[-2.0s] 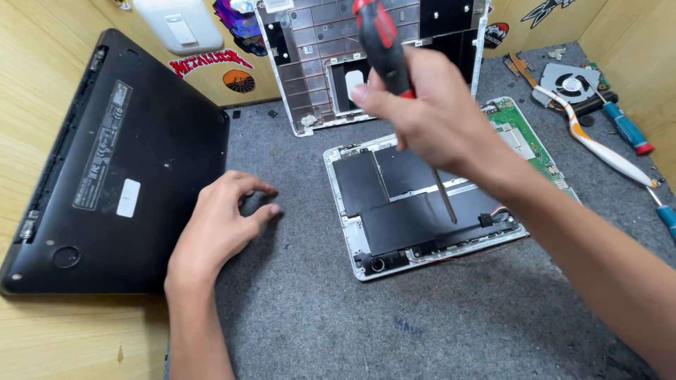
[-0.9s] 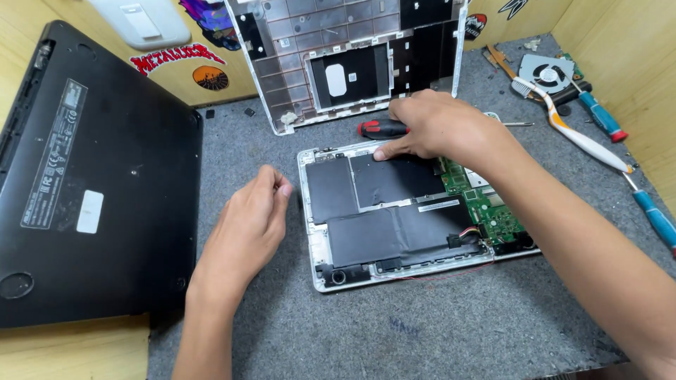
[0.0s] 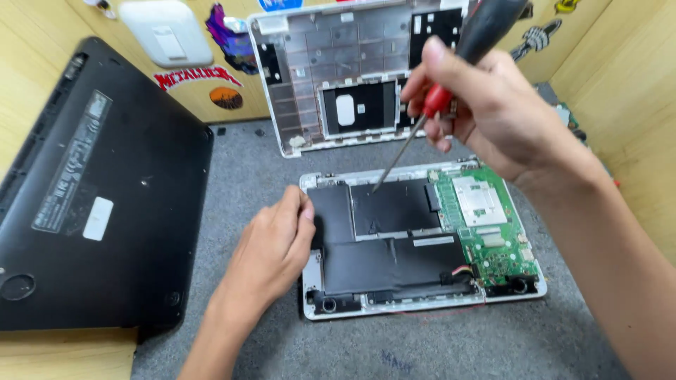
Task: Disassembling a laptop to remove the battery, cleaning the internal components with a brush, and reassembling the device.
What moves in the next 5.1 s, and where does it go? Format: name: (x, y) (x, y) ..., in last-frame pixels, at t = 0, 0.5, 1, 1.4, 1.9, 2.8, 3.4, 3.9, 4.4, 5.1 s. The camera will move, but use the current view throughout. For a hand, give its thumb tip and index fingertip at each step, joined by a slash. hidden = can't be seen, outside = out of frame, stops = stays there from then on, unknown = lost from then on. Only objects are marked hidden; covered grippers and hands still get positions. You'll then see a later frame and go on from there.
red and black screwdriver: (437, 100) (414, 91) (370, 147) (372, 149) (369, 141) (398, 111) (352, 160) (361, 151) (369, 141) (379, 137)
left hand: (308, 211)/(305, 224) (294, 192)/(311, 195) (286, 184)/(306, 209) (280, 185)/(302, 210) (280, 185)/(301, 206) (311, 204)/(311, 175) (283, 198)/(298, 189) (273, 194)/(285, 182) (295, 198)/(302, 199) (297, 199)/(301, 205)
right hand: (425, 50)/(407, 99) (392, 99)/(406, 74) (343, 160)/(367, 133) (344, 162)/(370, 136) (355, 148)/(375, 127) (378, 108)/(396, 102) (332, 170)/(346, 154) (342, 158)/(357, 145) (350, 147)/(366, 133) (367, 131)/(379, 128)

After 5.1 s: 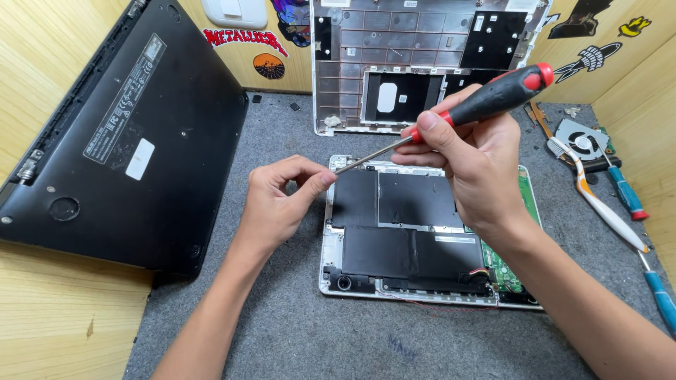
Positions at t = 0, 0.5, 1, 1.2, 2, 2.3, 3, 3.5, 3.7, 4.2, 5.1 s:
red and black screwdriver: (431, 127) (436, 124) (457, 111) (463, 107) (434, 129) (432, 131) (394, 140) (378, 127) (371, 138) (366, 137) (399, 136)
white laptop with exposed battery and motherboard: (431, 230) (431, 230) (431, 230) (432, 230) (439, 247) stops
left hand: (333, 176)/(334, 183) (339, 179)/(339, 173) (346, 188)/(345, 157) (373, 214)/(375, 180) (358, 202)/(357, 186) (357, 202)/(357, 186) (383, 176)/(375, 174) (379, 173)/(382, 176) (374, 176)/(384, 179) (373, 168)/(380, 171) (386, 170)/(386, 165)
right hand: (421, 119)/(432, 118) (431, 111)/(437, 117) (447, 97)/(457, 100) (452, 90)/(465, 94) (406, 129)/(426, 128) (404, 129)/(423, 130) (358, 143)/(383, 138) (364, 142)/(370, 116) (373, 140)/(363, 110) (377, 148)/(360, 104) (355, 148)/(397, 138)

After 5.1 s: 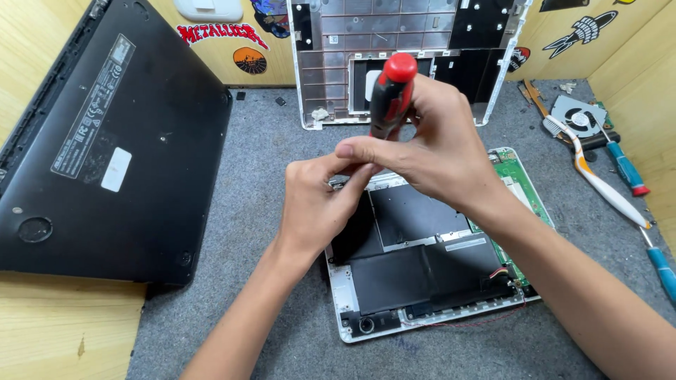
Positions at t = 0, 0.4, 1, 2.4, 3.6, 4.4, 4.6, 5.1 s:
red and black screwdriver: (382, 131) (376, 129) (362, 128) (374, 125) (375, 128) (397, 101) (450, 70) (569, 160)
left hand: (373, 166)/(373, 161) (379, 167)/(369, 142) (359, 160)/(358, 174) (371, 168)/(374, 165) (371, 170)/(357, 184) (364, 179)/(370, 149) (357, 188)/(367, 173) (388, 214)/(376, 180)
right hand: (338, 146)/(381, 133) (337, 146)/(353, 107) (348, 150)/(337, 96) (353, 140)/(360, 121) (352, 147)/(378, 124) (366, 120)/(370, 96) (406, 86)/(415, 62) (527, 164)/(541, 177)

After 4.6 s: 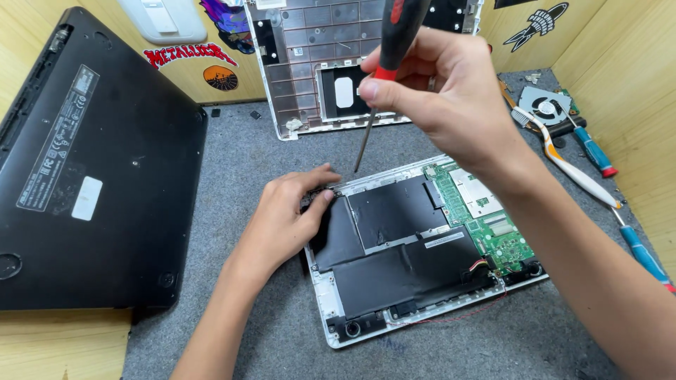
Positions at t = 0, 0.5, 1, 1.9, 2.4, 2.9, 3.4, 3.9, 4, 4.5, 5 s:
red and black screwdriver: (383, 76) (541, 149) (561, 181) (549, 178) stops
white and orange toothbrush: (561, 161) (561, 161) (561, 161) (578, 102) (505, 172) (483, 174) (541, 126) (547, 139) (547, 136) (584, 99) (507, 137)
white laptop bottom cover: (364, 57) (364, 57) (364, 57) (364, 57) (364, 57) (364, 57) (364, 57) (366, 63) (366, 64) (378, 57) (349, 96)
white laptop with exposed battery and motherboard: (415, 240) (419, 241) (393, 234) (388, 235) stops
left hand: (331, 193)/(340, 178) (364, 216)/(350, 184) (335, 206)/(326, 182) (298, 178)/(299, 177) (302, 180)/(302, 182) (304, 179)/(303, 184) (296, 164)/(275, 141) (295, 123)/(282, 121) (294, 126)/(283, 124) (289, 86)/(289, 75) (267, 141)/(279, 130)
right hand: (360, 92)/(366, 69) (493, 156)/(508, 167) (503, 186)/(523, 162) (560, 122)/(563, 117) (514, 183)/(510, 187) (481, 184)/(487, 169) (551, 161)/(523, 137) (533, 160)/(547, 160) (563, 166)/(552, 157) (584, 126)/(580, 112) (511, 141)/(518, 147)

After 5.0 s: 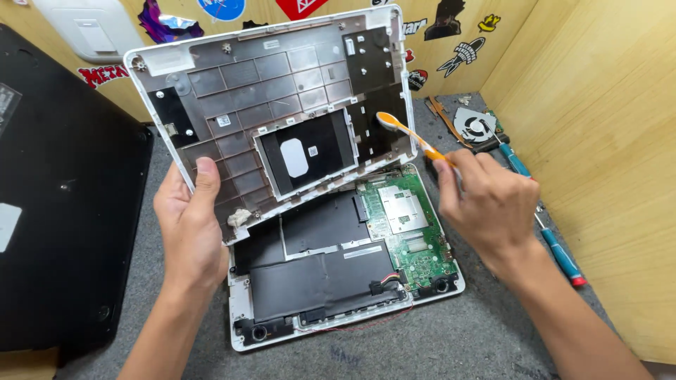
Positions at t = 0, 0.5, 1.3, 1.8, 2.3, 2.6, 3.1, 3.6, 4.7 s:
white and orange toothbrush: (435, 156) (421, 163) (381, 199) (366, 209) (407, 180) (365, 216) (378, 212) (369, 213) (490, 128)
white laptop bottom cover: (293, 119) (320, 129) (321, 128) (334, 138) (295, 120) (330, 136) (336, 137) (335, 134) (269, 120)
left hand: (211, 163)/(225, 152) (217, 165)/(228, 157) (228, 167)/(241, 149) (237, 168)/(252, 147) (208, 165)/(220, 140) (235, 170)/(247, 147) (234, 175)/(248, 153) (238, 175)/(250, 147) (166, 148)/(195, 153)
right hand: (443, 159)/(450, 164) (428, 170)/(434, 171) (392, 205)/(393, 206) (382, 214)/(377, 214) (417, 188)/(421, 188) (381, 223)/(376, 225) (389, 215)/(389, 220) (383, 220)/(378, 222) (498, 138)/(498, 141)

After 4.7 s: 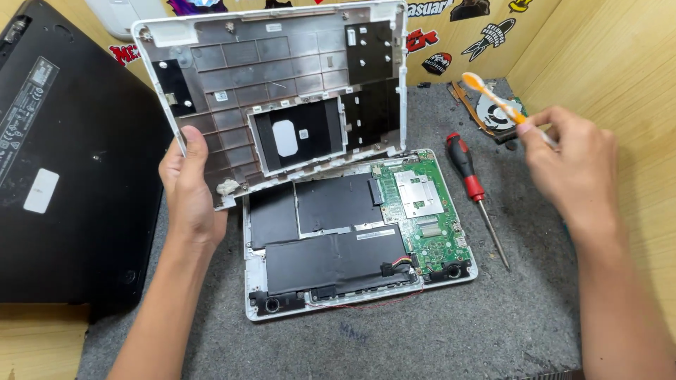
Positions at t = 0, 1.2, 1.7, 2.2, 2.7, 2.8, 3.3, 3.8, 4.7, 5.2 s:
white and orange toothbrush: (518, 117) (540, 176) stops
white laptop bottom cover: (290, 101) (349, 121) (348, 131) (357, 158) (360, 220) (358, 229) (356, 234) (349, 230) (327, 91) (340, 99)
left hand: (190, 127)/(217, 133) (235, 145)/(249, 178) (242, 161)/(247, 162) (250, 178)/(269, 176) (253, 197)/(269, 172) (243, 201)/(268, 172) (260, 186)/(270, 172) (329, 331)/(362, 223) (272, 120)/(216, 70) (406, 275)/(373, 264)
right hand: (525, 128)/(525, 131) (449, 154)/(455, 146) (451, 138)/(452, 131) (449, 145)/(436, 143) (456, 178)/(433, 162) (460, 179)/(434, 166) (428, 193)/(424, 169) (419, 326)/(372, 223) (421, 194)/(430, 143) (421, 188)/(422, 173)

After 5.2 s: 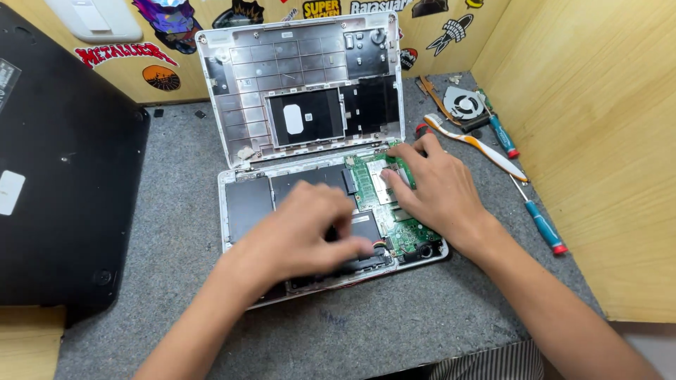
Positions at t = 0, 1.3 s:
left hand: (373, 250)/(342, 243) (343, 282)/(323, 277)
right hand: (387, 171)/(389, 158) (379, 269)/(358, 223)

